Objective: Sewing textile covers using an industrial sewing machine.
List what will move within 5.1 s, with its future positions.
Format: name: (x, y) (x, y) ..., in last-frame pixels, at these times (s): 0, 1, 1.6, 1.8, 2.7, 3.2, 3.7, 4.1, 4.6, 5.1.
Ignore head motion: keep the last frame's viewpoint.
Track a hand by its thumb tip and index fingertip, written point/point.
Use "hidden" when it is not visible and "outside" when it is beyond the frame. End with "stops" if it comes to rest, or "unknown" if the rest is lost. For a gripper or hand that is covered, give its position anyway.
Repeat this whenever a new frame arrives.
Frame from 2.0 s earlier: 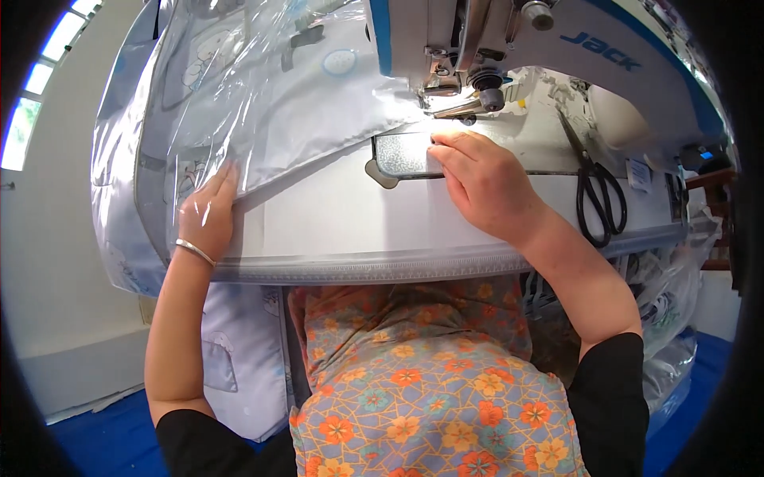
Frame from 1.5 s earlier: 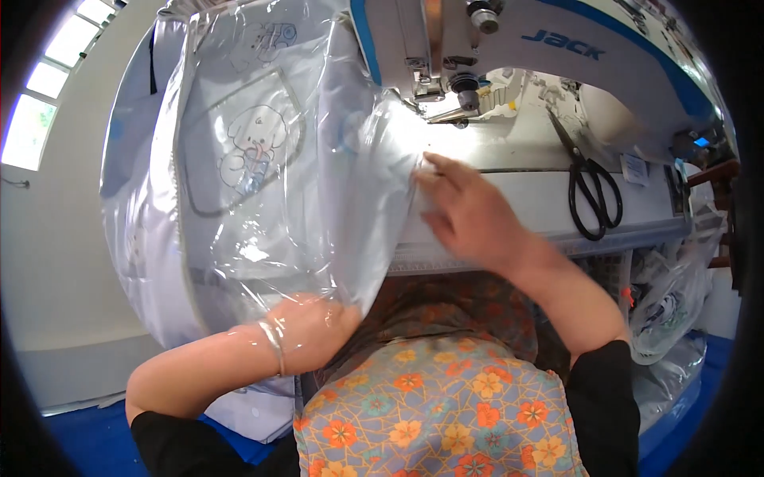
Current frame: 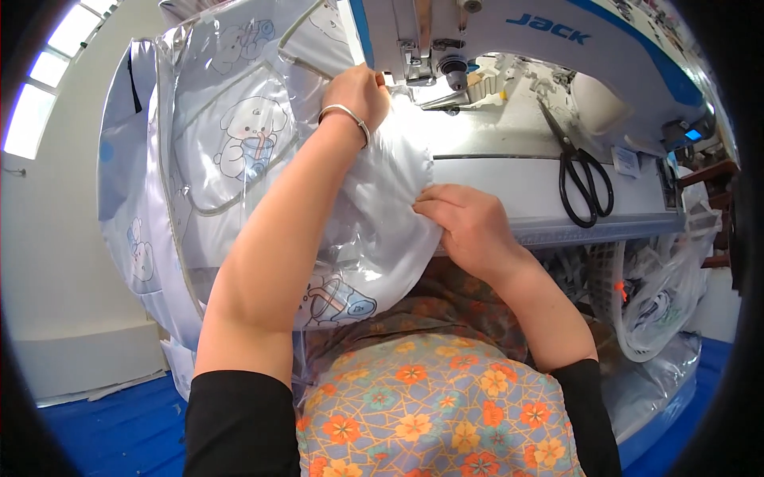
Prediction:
white puppy-print cover with clear plastic window: (257, 173) (233, 178) (248, 240) (254, 207) (253, 178) (250, 178) (252, 170) (249, 152) (242, 140) (235, 131)
left hand: (377, 88)/(373, 89) (389, 181)/(398, 171) (370, 191)/(348, 179) (403, 220)/(404, 186) (402, 170)/(407, 141) (411, 161)/(410, 149) (413, 211)/(408, 188) (291, 262)/(274, 211) (264, 219)/(282, 191) (259, 196)/(287, 159)
right hand: (442, 216)/(421, 208) (353, 305)/(329, 294) (382, 349)/(359, 335) (394, 344)/(371, 339) (404, 249)/(384, 240) (418, 248)/(400, 236) (430, 224)/(408, 209) (432, 177)/(407, 166) (434, 184)/(411, 166) (419, 160)/(403, 140)

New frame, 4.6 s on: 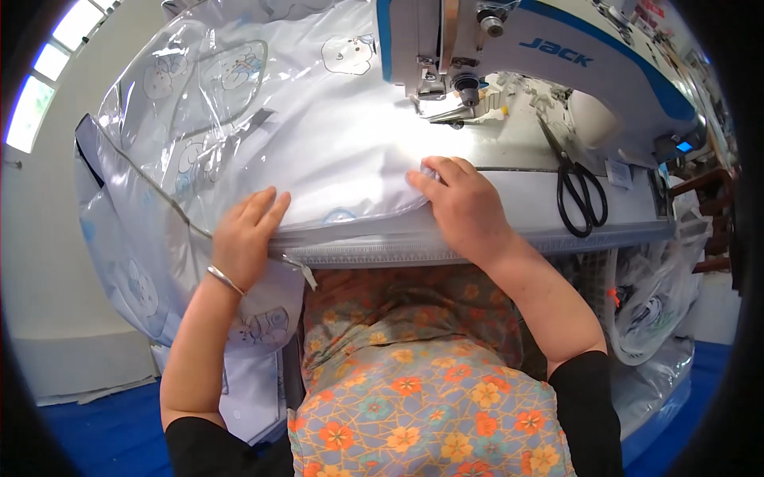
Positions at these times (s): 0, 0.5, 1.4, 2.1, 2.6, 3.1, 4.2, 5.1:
white puppy-print cover with clear plastic window: (251, 143) (244, 132) (253, 178) (205, 212) (267, 243) (261, 238) (273, 160) (269, 162)
left hand: (268, 224)/(288, 196) (263, 201)/(293, 165) (408, 229)/(409, 218) (47, 140)/(50, 109) (160, 262)/(153, 247) (416, 235)/(423, 205) (379, 158)/(393, 136) (366, 148)/(382, 131)
right hand: (438, 194)/(416, 176) (423, 171)/(409, 150) (434, 172)/(418, 143) (247, 272)/(249, 271) (403, 364)/(380, 358) (410, 338)/(392, 334) (404, 259)/(384, 252) (656, 178)/(661, 168)

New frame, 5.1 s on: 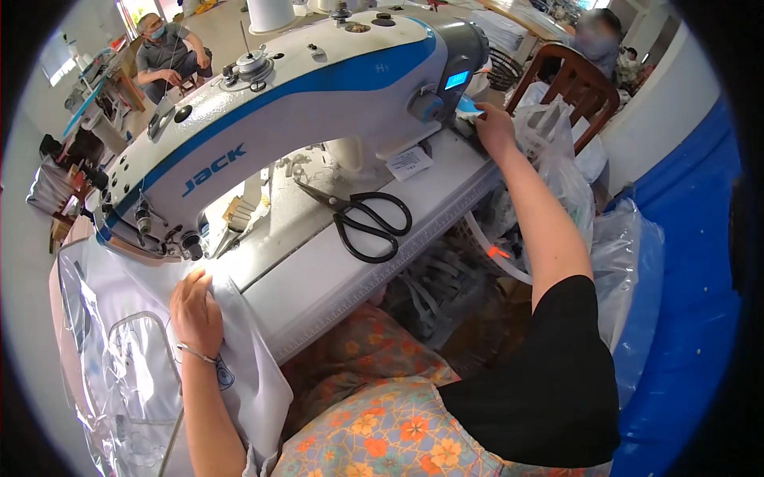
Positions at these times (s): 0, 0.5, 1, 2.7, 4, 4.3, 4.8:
white puppy-print cover with clear plastic window: (149, 352) (149, 353) (160, 393) (161, 392) (159, 367) (159, 366) (178, 392)
short grey strap with black buckle: hidden (479, 120) (279, 302) (224, 257) (199, 262) (199, 263) (197, 250)
left hand: (203, 299)/(206, 278) (204, 298)/(207, 278) (295, 319)/(298, 314) (219, 271)/(223, 263) (232, 275)/(230, 258) (233, 274)/(229, 259) (143, 463)/(111, 445)
right hand: (475, 118)/(476, 106) (483, 113)/(482, 106) (289, 303)/(270, 283) (245, 261)/(244, 258) (246, 211)/(243, 201) (274, 286)/(262, 276) (290, 349)/(261, 342)

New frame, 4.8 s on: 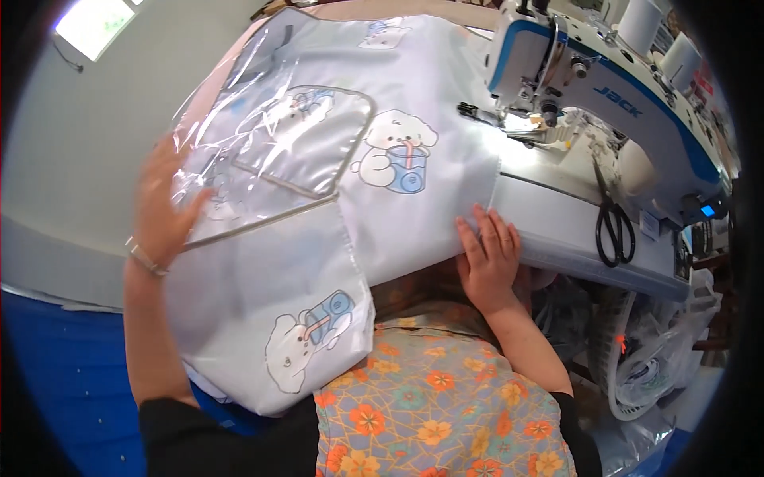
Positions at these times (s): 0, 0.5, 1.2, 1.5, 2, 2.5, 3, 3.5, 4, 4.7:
white puppy-print cover with clear plastic window: (328, 185) (309, 191) (292, 170) (302, 142) (294, 161) (290, 162) (280, 151) (271, 144) (301, 159) (311, 129)
left hand: (203, 204)/(191, 161) (244, 347)/(248, 345) unknown
right hand: (466, 251)/(459, 223) (471, 218)/(453, 194) (463, 298)/(456, 288) (469, 286)/(458, 276) (485, 252)/(470, 244) (480, 225)/(472, 196) (491, 212)/(474, 194) (492, 206)/(477, 186) (472, 241)/(462, 218) (486, 181)/(465, 153)

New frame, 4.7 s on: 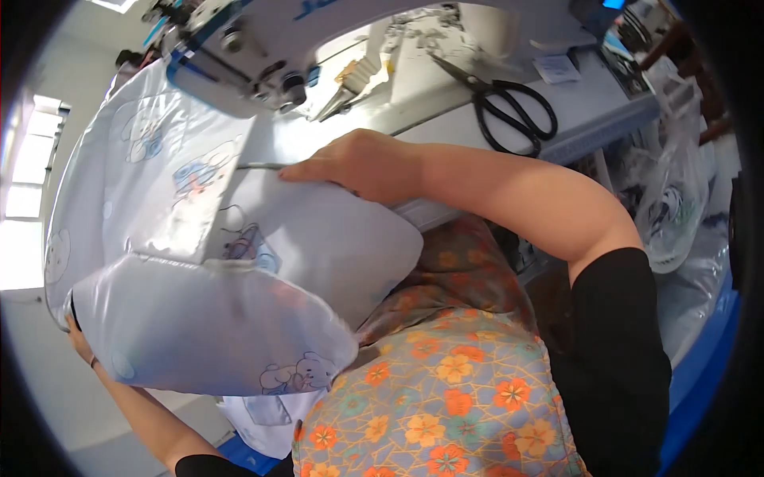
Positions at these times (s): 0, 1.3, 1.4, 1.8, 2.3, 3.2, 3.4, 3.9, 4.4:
white puppy-print cover with clear plastic window: (209, 227) (201, 238) (204, 238) (199, 233) (191, 230) (175, 229) (174, 226) (174, 242) (195, 255)
left hand: (76, 315)/(89, 309) (321, 184)/(315, 156) (318, 178)/(315, 151) (308, 170)/(310, 146) (284, 166)/(286, 143) (263, 267)/(272, 246) (257, 255)/(265, 234) (254, 240)/(253, 213) (317, 282)/(313, 245)
right hand: (334, 178)/(296, 173) (348, 156)/(329, 152) (350, 155)/(329, 149) (350, 150)/(323, 144) (346, 169)/(318, 163) (346, 173)/(323, 167) (344, 177)/(321, 172) (331, 179)/(308, 172) (333, 175)/(307, 163)

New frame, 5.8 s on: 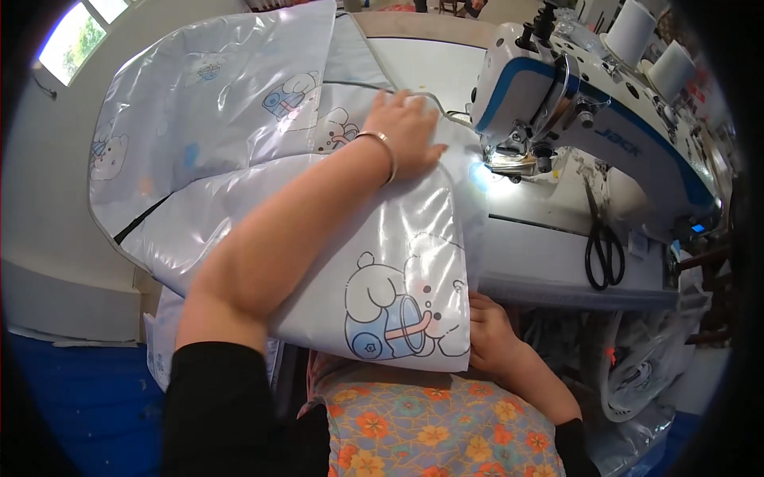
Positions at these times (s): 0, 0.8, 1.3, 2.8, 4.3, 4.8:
white puppy-print cover with clear plastic window: (275, 173) (268, 175) (302, 176) (320, 158) (285, 74) (285, 74)
left hand: (428, 143)/(421, 112) (381, 113)/(371, 103) (469, 217)/(470, 190) (367, 208)/(368, 217) (448, 199)/(464, 168) (483, 200)/(485, 174)
right hand: (444, 341)/(432, 323) (443, 340)/(432, 322) (448, 338)/(436, 323) (516, 374)/(518, 373) (441, 269)/(439, 240) (492, 267)/(481, 244)

